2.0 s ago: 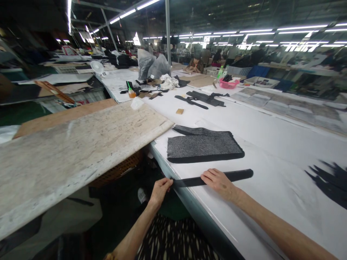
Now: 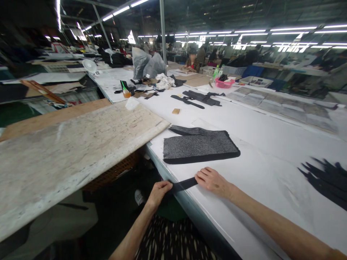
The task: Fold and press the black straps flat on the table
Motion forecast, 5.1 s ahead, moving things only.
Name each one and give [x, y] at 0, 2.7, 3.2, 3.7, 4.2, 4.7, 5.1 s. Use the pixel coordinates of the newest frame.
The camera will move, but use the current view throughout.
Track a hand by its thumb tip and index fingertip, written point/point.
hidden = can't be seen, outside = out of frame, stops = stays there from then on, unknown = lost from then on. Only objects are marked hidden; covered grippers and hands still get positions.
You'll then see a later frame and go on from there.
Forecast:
black fabric strap: [175, 188] [245, 156] outside hidden hidden hidden hidden
right hand: [200, 177]/[197, 179] [275, 154]/[273, 162] outside [231, 163]/[228, 161] [182, 164]/[180, 167] [182, 159]/[181, 162] [187, 154]/[184, 157]

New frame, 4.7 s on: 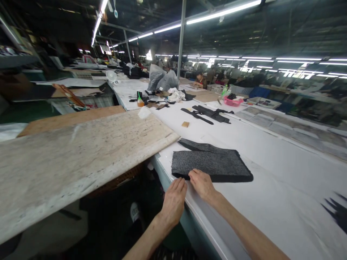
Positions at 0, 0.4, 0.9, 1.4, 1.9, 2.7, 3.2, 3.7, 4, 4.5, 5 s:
black fabric strap: [214, 178] [217, 177] [268, 169] [330, 194] [247, 198] [235, 202] [236, 206] [236, 204] [237, 205] [236, 205] [230, 201]
left hand: [179, 193]/[188, 184] [180, 187]/[185, 180] [179, 184]/[190, 178] [179, 184]/[189, 177] [207, 179]/[208, 189] [189, 200]/[197, 193] [188, 198]/[192, 203] [188, 205]/[192, 205] [187, 206]/[194, 204] [175, 197]/[182, 196] [179, 192]/[178, 202]
right hand: [192, 176]/[191, 180] [198, 172]/[195, 174] [294, 170]/[299, 172] outside [229, 197]/[223, 198] [204, 198]/[200, 198] [202, 199]/[200, 201] [203, 203]/[201, 204] [203, 203]/[200, 203] [204, 204]/[197, 200] [197, 201]/[193, 199]

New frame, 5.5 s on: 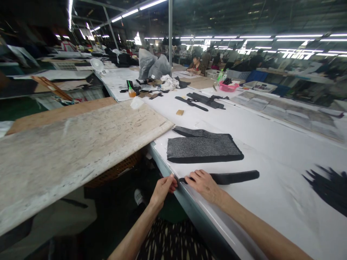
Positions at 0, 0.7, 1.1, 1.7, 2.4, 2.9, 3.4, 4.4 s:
black fabric strap: [219, 178] [218, 178] [216, 177] [214, 178] [205, 184] [186, 190] [184, 191] [175, 190]
left hand: [175, 174]/[177, 184] [175, 171]/[177, 184] [178, 176]/[176, 185] [176, 177]/[175, 186] [168, 184]/[166, 192] [159, 193]/[155, 199] [155, 185]/[154, 191] [175, 189]/[174, 195]
right hand: [192, 181]/[187, 179] [189, 181]/[185, 179] [187, 181]/[185, 180] [190, 180]/[188, 182] [207, 181]/[202, 181] [193, 185]/[191, 186] [193, 184]/[191, 186] [201, 181]/[198, 181]

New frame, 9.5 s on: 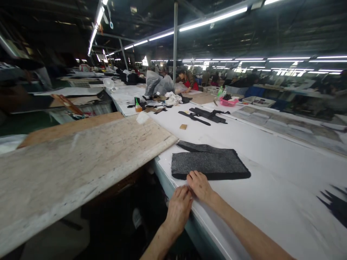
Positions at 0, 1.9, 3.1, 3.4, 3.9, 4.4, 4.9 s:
black fabric strap: [212, 176] [330, 189] [236, 195] stops
left hand: [189, 197]/[193, 193] [181, 181]/[188, 175] [191, 196]/[197, 188] [189, 194]/[195, 193] [189, 196]/[193, 197] [189, 200]/[194, 199] [184, 201]/[193, 197]
right hand: [192, 179]/[189, 181] outside [208, 193]/[203, 191] [204, 193]/[202, 196] [204, 196]/[202, 197] [206, 198]/[202, 198] [204, 198]/[199, 196]

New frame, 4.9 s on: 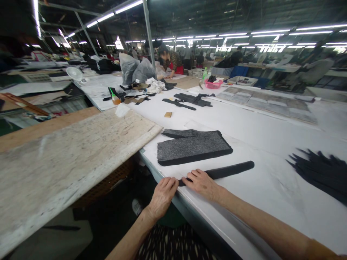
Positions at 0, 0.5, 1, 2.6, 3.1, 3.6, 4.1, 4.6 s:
black fabric strap: [216, 173] [215, 175] [206, 174] [180, 192] [178, 194] [172, 196] [159, 205] [160, 206]
left hand: [171, 188]/[179, 182] [166, 185]/[170, 186] [171, 184]/[169, 191] unknown
right hand: [189, 181]/[185, 180] [189, 182]/[183, 181] [182, 184]/[179, 185] [182, 189]/[181, 191] [182, 190]/[182, 190] [196, 181]/[194, 182] [187, 186]/[186, 187] [196, 180]/[193, 181]

